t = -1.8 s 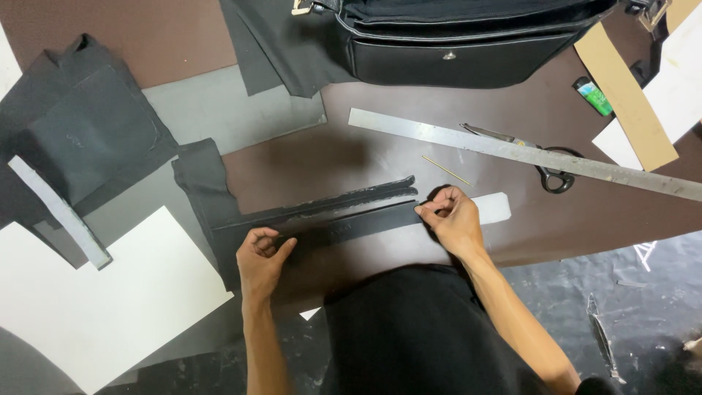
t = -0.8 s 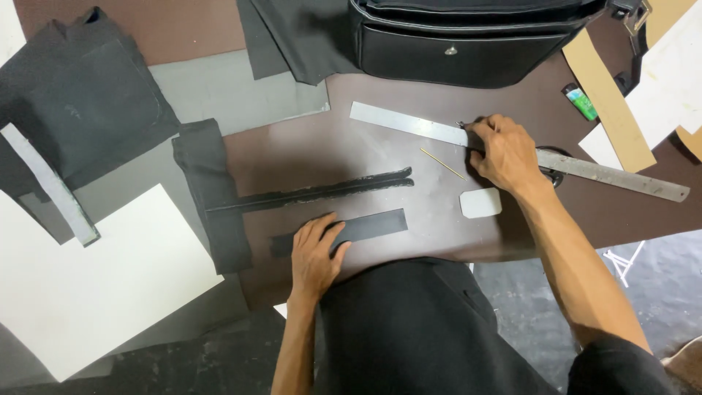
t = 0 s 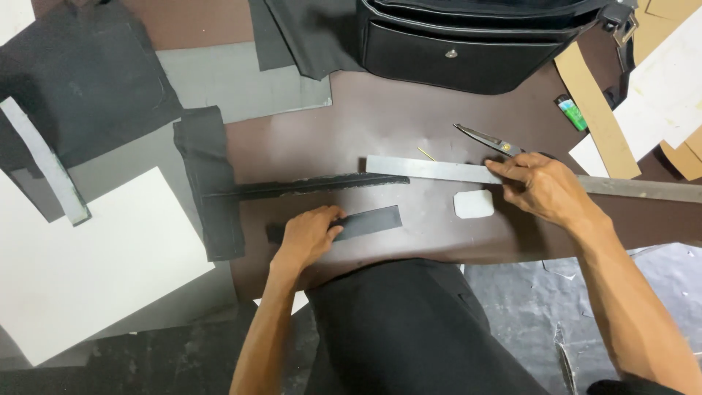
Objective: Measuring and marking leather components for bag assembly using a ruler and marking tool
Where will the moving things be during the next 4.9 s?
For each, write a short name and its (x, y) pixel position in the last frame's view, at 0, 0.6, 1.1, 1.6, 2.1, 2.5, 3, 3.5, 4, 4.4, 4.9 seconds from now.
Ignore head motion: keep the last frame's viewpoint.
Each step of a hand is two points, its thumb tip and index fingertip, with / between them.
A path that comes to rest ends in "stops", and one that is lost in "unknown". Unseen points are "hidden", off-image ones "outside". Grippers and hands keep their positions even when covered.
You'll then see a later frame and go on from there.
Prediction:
black leather strip: (335, 226) (315, 220) stops
long steel ruler: (541, 180) (540, 209) (536, 205) (536, 205) (534, 202) (532, 203) stops
left hand: (340, 227)/(341, 216) (373, 229)/(375, 213) stops
right hand: (505, 187)/(488, 162) (504, 221)/(483, 203) (505, 219)/(484, 200) (508, 219)/(486, 200) (504, 215)/(484, 198) (503, 214)/(482, 197) stops

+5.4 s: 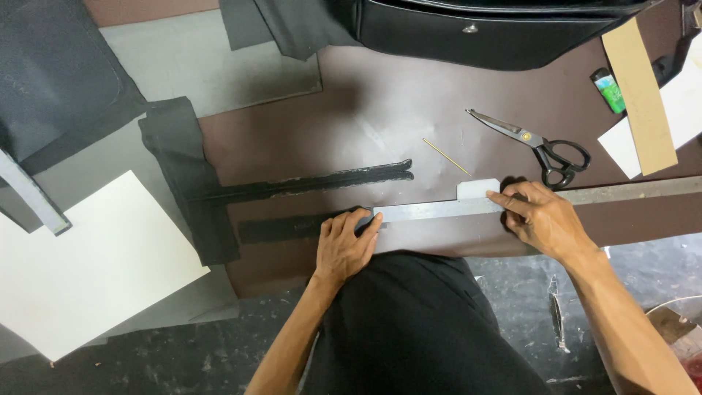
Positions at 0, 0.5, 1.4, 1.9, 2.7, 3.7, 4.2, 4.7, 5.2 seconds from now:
long steel ruler: (546, 200) (555, 202) (624, 96) (617, 32) (600, 41) (595, 42) (594, 36) (593, 32) (593, 30)
left hand: (372, 233)/(379, 217) (377, 234)/(374, 217) outside outside outside outside outside stops
right hand: (512, 212)/(490, 194) (516, 210)/(500, 197) (620, 98)/(618, 77) (638, 34)/(627, 13) (593, 52)/(592, 13) (585, 57)/(570, 11) (584, 50)/(571, 5) (585, 46)/(570, 0) (584, 43)/outside

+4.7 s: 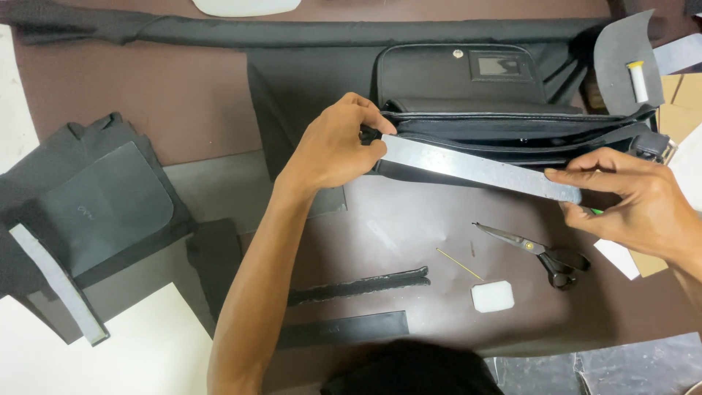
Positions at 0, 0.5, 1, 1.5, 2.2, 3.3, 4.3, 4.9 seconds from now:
long steel ruler: (574, 194) (574, 193) (573, 192) (573, 192) (544, 329) (555, 319) (561, 318) (564, 321)
small white plastic piece: (493, 296) (493, 296) (493, 296) (493, 296) (493, 296) (505, 293) stops
left hand: (374, 146)/(392, 139) (374, 145)/(392, 139) (375, 145)/(392, 140) (375, 145)/(392, 140) (363, 309)/(361, 296) (398, 346)/(399, 332) stops
right hand: (570, 202)/(551, 172) (568, 200)/(550, 170) (567, 200)/(550, 170) (568, 200)/(549, 169) (515, 327)/(499, 308) (524, 317)/(503, 306) stops

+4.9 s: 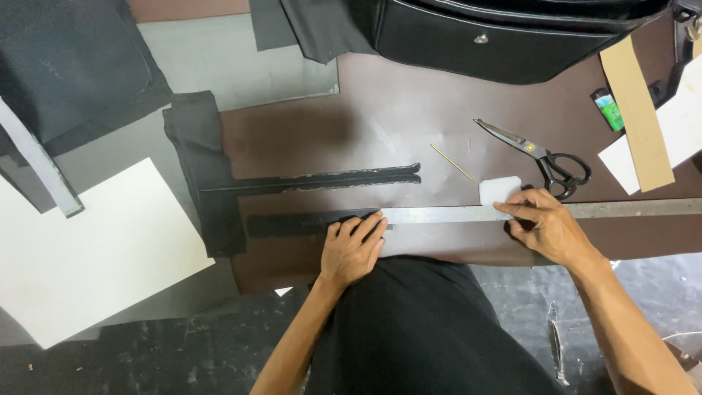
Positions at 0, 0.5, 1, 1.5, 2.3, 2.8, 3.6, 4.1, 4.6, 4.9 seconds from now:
long steel ruler: (554, 212) (550, 209) (550, 209) (550, 209) (550, 209) (550, 209) (553, 213) (553, 215) (559, 217) (570, 224)
thin gold marking pen: (453, 162) (453, 162) (454, 158) (416, 192) (407, 196) (406, 194) (463, 214) (457, 214) (457, 204) (460, 204)
small white plastic piece: (500, 191) (500, 191) (500, 191) (500, 191) (500, 191) (500, 191) (524, 188) stops
left hand: (381, 238)/(385, 221) (380, 237)/(385, 221) (380, 239)/(386, 221) (382, 240)/(388, 221) (382, 240)/(388, 221) (382, 240)/(388, 221) (382, 240)/(386, 222) (367, 227)/(375, 212) (359, 224)/(357, 213) (365, 229)/(364, 222)
right hand: (514, 221)/(496, 205) (502, 204)/(501, 188) (462, 174)/(464, 157) (401, 200)/(400, 195) (396, 204)/(393, 200) (393, 203)/(391, 202) (452, 232)/(447, 214) (451, 234)/(447, 214) (451, 203)/(453, 201) (452, 205)/(451, 200)

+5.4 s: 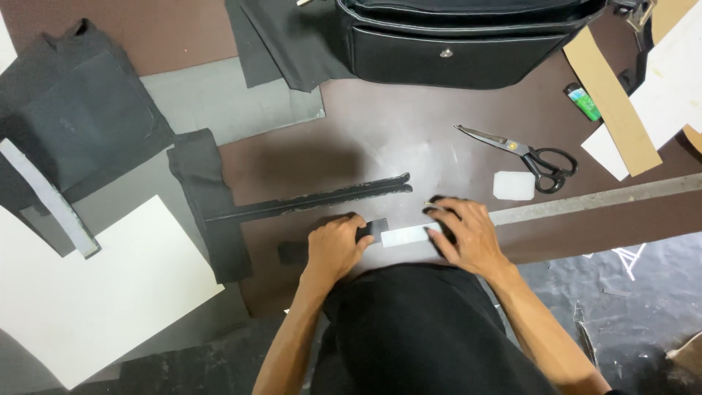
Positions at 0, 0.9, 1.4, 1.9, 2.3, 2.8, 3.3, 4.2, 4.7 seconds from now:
black leather strip: (333, 239) (352, 236) (355, 231) (356, 219) (340, 214) (339, 214) (342, 211) stops
left hand: (369, 239)/(363, 231) (373, 237)/(374, 223) (346, 243)/(346, 225) (312, 243)/(306, 223) (283, 230)/(263, 211) (284, 231)/(259, 213) (288, 226)/(269, 217) stops
right hand: (432, 226)/(431, 214) (401, 223)/(398, 216) (405, 214)/(407, 206) (430, 200)/(440, 182) (417, 198)/(432, 187) (414, 195)/(435, 187) (420, 193)/(440, 184) stops

